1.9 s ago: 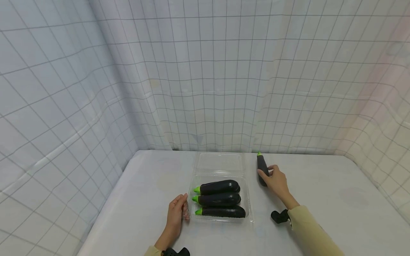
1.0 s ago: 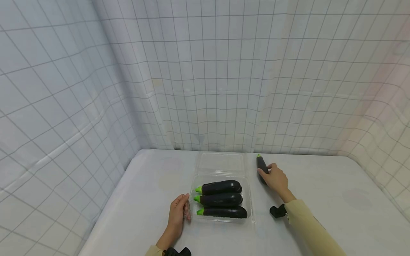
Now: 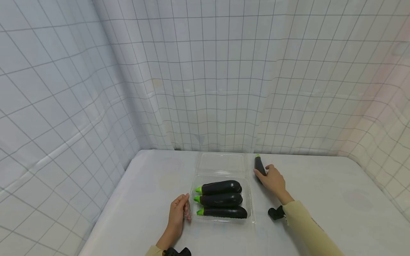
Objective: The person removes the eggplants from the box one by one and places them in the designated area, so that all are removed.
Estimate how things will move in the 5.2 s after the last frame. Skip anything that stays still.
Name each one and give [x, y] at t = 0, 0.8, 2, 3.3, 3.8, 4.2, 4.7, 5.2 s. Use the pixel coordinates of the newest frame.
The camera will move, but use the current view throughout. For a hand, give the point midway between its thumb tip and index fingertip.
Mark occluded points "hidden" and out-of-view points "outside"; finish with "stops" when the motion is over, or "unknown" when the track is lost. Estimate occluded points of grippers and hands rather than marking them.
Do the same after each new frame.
right hand: [254, 169] [255, 169] [242, 161] [215, 194] [215, 196] [215, 199] stops

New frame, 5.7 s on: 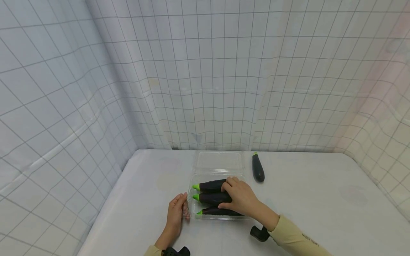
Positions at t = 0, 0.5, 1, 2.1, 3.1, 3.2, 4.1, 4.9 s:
dark eggplant with green stem: [217, 198] [217, 197] [219, 193] [219, 186] [226, 178] [226, 177] [246, 165] [262, 158]
right hand: [214, 199] [214, 199] [216, 195] [216, 190] [221, 183] [222, 182] [242, 169] [257, 161]

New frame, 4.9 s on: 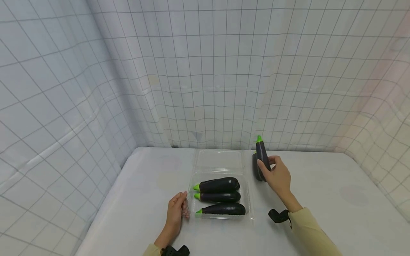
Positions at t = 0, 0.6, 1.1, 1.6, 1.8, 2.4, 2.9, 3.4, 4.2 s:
dark eggplant with green stem: [263, 158] [268, 156] [269, 161] [269, 165] [268, 165] [267, 166] [266, 165] [266, 165] hidden
right hand: [257, 160] [262, 157] [264, 161] [263, 163] [263, 164] [263, 164] [263, 164] [264, 163] [238, 156]

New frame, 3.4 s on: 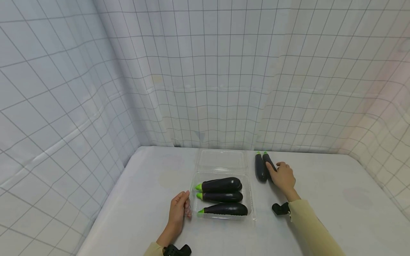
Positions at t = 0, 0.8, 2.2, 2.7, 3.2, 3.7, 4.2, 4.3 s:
right hand: [267, 164] [240, 157] [211, 184] stops

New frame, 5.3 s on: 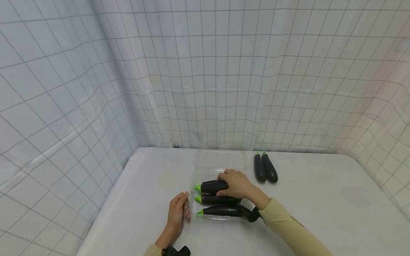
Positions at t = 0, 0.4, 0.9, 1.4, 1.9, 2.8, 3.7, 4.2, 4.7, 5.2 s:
dark eggplant with green stem: [218, 186] [218, 186] [217, 186] [216, 184] [216, 183] [218, 178] [224, 169] [229, 165] [238, 161] [249, 160]
right hand: [210, 188] [210, 188] [211, 187] [211, 186] [210, 186] [212, 181] [218, 174] [222, 170] [231, 164] [241, 162]

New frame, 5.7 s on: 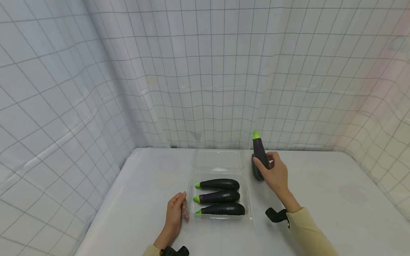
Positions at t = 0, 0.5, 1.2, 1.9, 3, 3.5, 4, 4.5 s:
dark eggplant with green stem: [261, 155] [270, 152] [277, 154] [277, 157] [277, 163] stops
right hand: [253, 158] [263, 154] [271, 154] [271, 157] [271, 162] stops

